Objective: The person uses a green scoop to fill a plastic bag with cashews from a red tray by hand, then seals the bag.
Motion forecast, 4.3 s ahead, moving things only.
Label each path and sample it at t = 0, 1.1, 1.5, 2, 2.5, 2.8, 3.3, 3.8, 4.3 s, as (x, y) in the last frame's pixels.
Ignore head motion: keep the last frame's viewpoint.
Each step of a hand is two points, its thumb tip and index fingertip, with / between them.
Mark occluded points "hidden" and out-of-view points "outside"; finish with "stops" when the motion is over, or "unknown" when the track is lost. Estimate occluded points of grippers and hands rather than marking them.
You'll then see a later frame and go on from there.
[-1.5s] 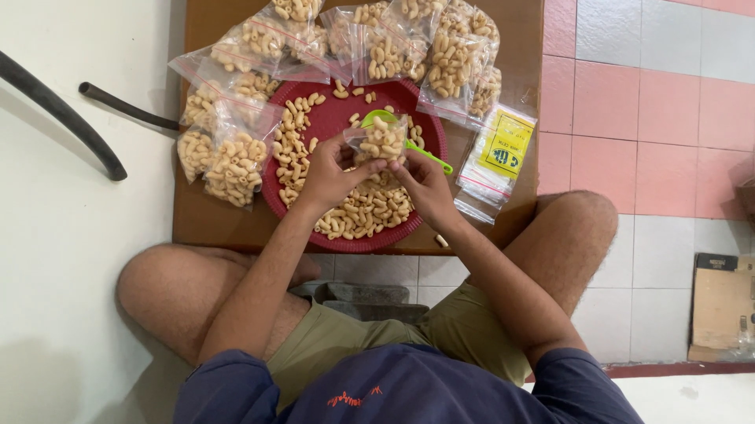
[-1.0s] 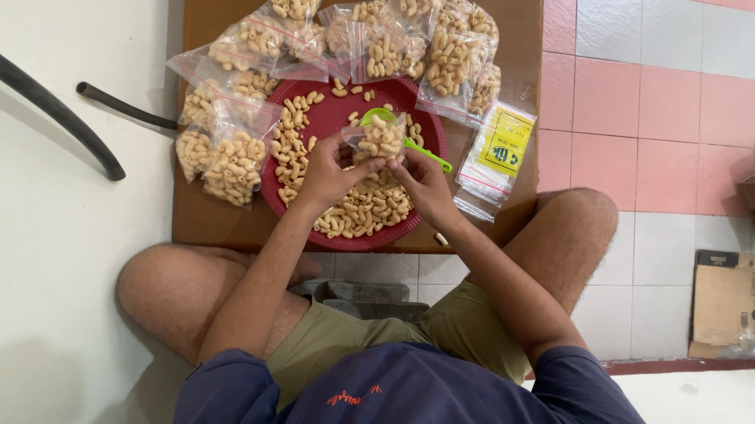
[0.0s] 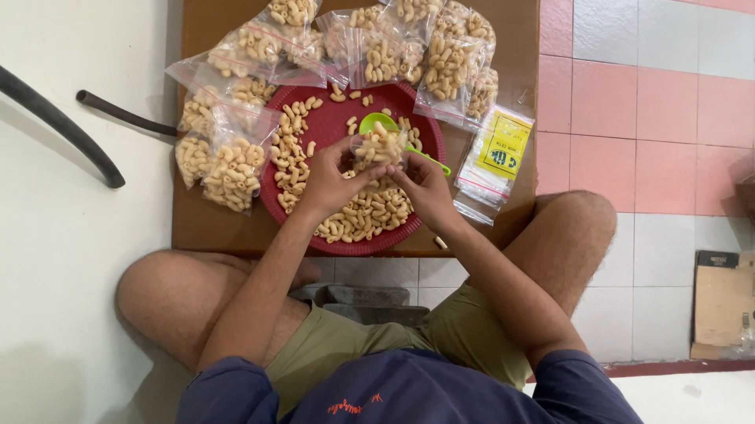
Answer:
clear zip bag of cashews: (379, 150) (378, 162) (378, 162) (380, 165) (382, 174) (381, 175) (383, 169) stops
left hand: (386, 172)/(375, 146) (384, 169)/(380, 163) (381, 167)/(378, 156) (383, 165)/(382, 164) (377, 155)/(381, 167) (369, 151)/(377, 166) (364, 153)/(372, 156) (359, 143)/(358, 144) (358, 143)/(359, 142)
right hand: (380, 167)/(387, 172) (387, 157)/(380, 179) (385, 164)/(381, 172) (386, 164)/(378, 167) (392, 153)/(380, 167) (387, 155)/(376, 165) (380, 175)/(380, 164) (373, 173)/(372, 166) (373, 178)/(372, 174)

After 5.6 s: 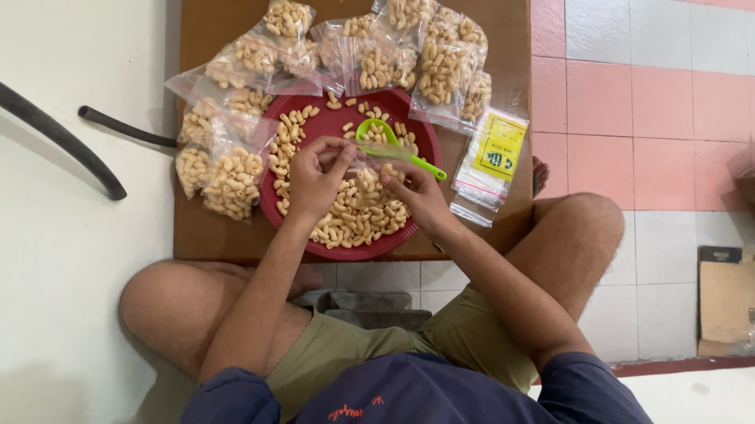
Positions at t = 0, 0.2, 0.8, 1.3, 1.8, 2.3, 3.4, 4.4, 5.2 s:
left hand: (351, 145)/(353, 146) (356, 150)/(355, 146) (357, 149)/(357, 147) (357, 151)/(356, 150) (358, 152)/(355, 155) (362, 156)/(360, 154) (370, 163)/(371, 164) (367, 166)/(371, 166) (350, 153)/(353, 155)
right hand: (379, 180)/(376, 168) (382, 181)/(384, 168) (387, 176)/(387, 170) (380, 180)/(378, 178) (382, 166)/(377, 183) (388, 163)/(382, 174) (382, 166)/(383, 156) (392, 163)/(392, 164) (408, 150)/(407, 153)

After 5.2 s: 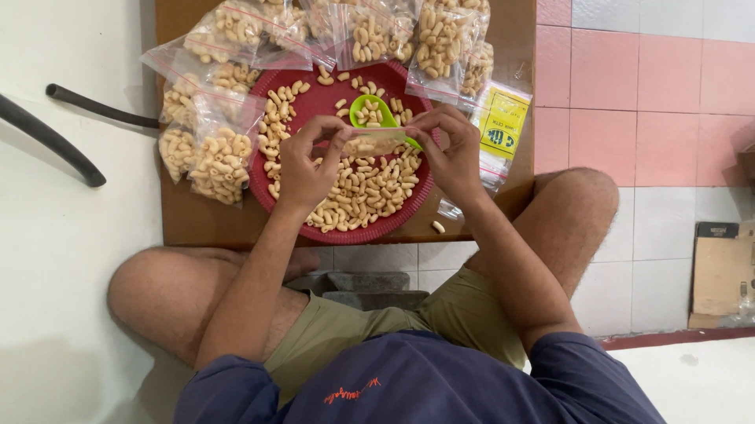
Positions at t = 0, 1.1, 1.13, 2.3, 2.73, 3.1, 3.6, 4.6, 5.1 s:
clear zip bag of cashews: (375, 143) hidden hidden outside stops
clear zip bag with red seal: (453, 207) (453, 207) (453, 207) (465, 184) (429, 206) (370, 176) (395, 129) (411, 97) (391, 102)
left hand: (345, 130)/(348, 133) (265, 102)/(262, 95) (263, 102)/(260, 95) (278, 101)/(273, 94) (364, 166)/(351, 115) (379, 156)/(378, 145) (331, 124)/(330, 116) (375, 148)/(374, 138) (375, 154)/(367, 145)
right hand: (407, 126)/(406, 129) (386, 104)/(380, 91) (393, 112)/(387, 99) (492, 171)/(487, 168) (443, 165)/(468, 171) (399, 145)/(416, 140) (404, 144)/(409, 92) (377, 139)/(378, 118) (377, 141)/(379, 125)

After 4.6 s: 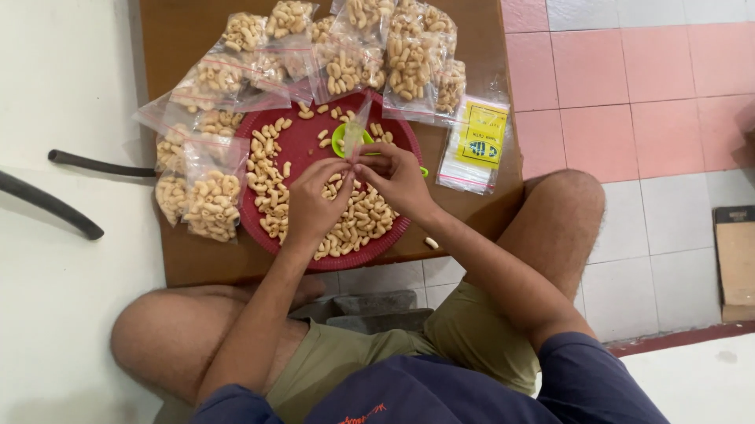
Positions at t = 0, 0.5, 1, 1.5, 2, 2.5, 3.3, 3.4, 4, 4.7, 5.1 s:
clear zip bag with red seal: (356, 135) (351, 138) (372, 151) (361, 154) (349, 168) (345, 167) (335, 187) (334, 185) (329, 173) (320, 170) (333, 173)
left hand: (355, 176)/(352, 167) (356, 181)/(347, 173) (326, 170)/(325, 172) (353, 183)/(350, 176) (335, 182)/(327, 187) (325, 173)/(317, 179) (302, 151)/(318, 146) (300, 151)/(301, 143) (301, 154)/(308, 163) (289, 146)/(285, 150) (357, 212)/(337, 140)
right hand: (354, 167)/(353, 148) (355, 169)/(356, 153) (356, 170)/(360, 159) (349, 176)/(353, 159) (362, 181)/(358, 165) (361, 186)/(339, 177) (363, 195)/(326, 169) (365, 189)/(329, 162) (366, 183)/(364, 190) (363, 184)/(346, 180) (362, 194)/(341, 167)

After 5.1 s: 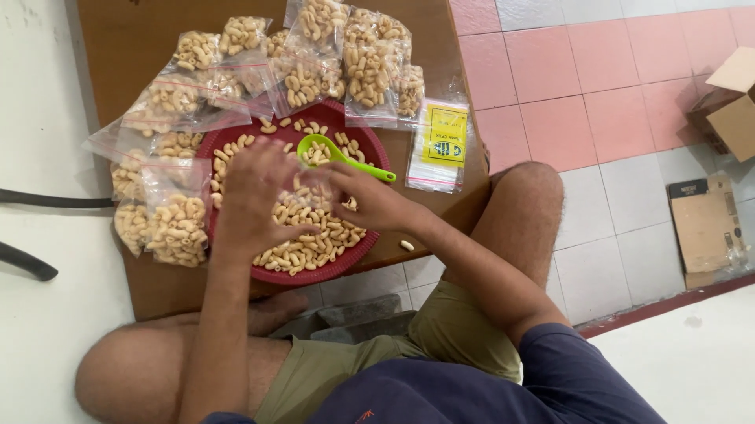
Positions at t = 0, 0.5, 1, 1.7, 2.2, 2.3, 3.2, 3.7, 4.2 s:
clear zip bag with red seal: (297, 186) (287, 194) (266, 185) (258, 180) (260, 180) (261, 179) (246, 174) (230, 180) (258, 180)
green plastic scoop: (337, 159) (336, 161) (334, 152) (342, 139) (340, 135) (339, 134) (356, 124) (314, 198) (327, 137)
left hand: (327, 223)/(299, 152) (296, 203)/(284, 164) (282, 188)/(258, 165) (279, 188)/(248, 162) (280, 183)/(251, 173) (281, 181)/(252, 169) (268, 174)/(248, 163) (254, 174)/(234, 160) (279, 181)/(253, 174)
right hand: (330, 204)/(305, 180) (347, 180)/(325, 154) (368, 163)/(352, 149) (367, 154)/(358, 134) (366, 156)/(355, 138) (364, 157)/(353, 139) (380, 147)/(365, 128) (338, 201)/(313, 195) (355, 164)/(338, 143)

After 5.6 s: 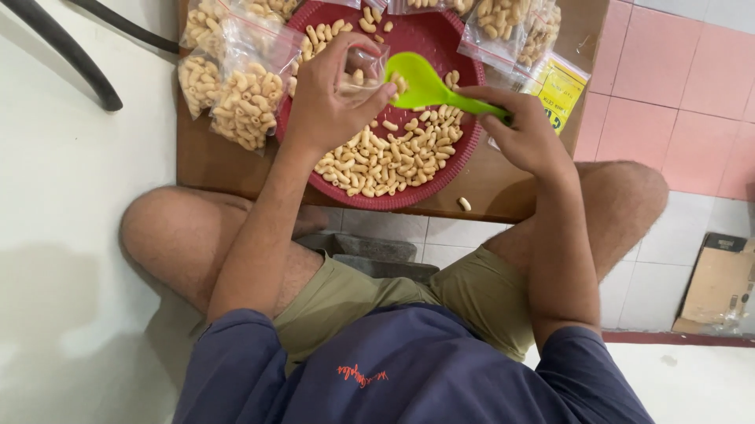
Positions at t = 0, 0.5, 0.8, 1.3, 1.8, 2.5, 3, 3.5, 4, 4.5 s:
clear zip bag with red seal: (363, 72) (370, 84) (363, 74) (363, 77) (377, 87) (343, 71) (356, 80) (370, 86) (333, 78) (314, 75)
green plastic scoop: (439, 93) (442, 54) (488, 58) (426, 128) (446, 63) (394, 118) (434, 77) (441, 60) (454, 61) (374, 131)
left hand: (395, 85)/(379, 56) (404, 97)/(386, 76) (389, 87)/(376, 60) (394, 89)/(378, 66) (405, 105)/(389, 85) (377, 74)/(361, 51) (390, 93)/(372, 69) (401, 104)/(386, 78) (349, 73)/(343, 19) (317, 60)/(330, 33)
right hand: (485, 116)/(457, 94) (492, 98)/(478, 67) (529, 95)/(507, 63) (469, 136)/(442, 122) (495, 100)/(476, 69) (440, 132)/(411, 115) (477, 107)/(454, 81) (481, 100)/(469, 72) (488, 98)/(475, 67) (413, 146)/(389, 127)

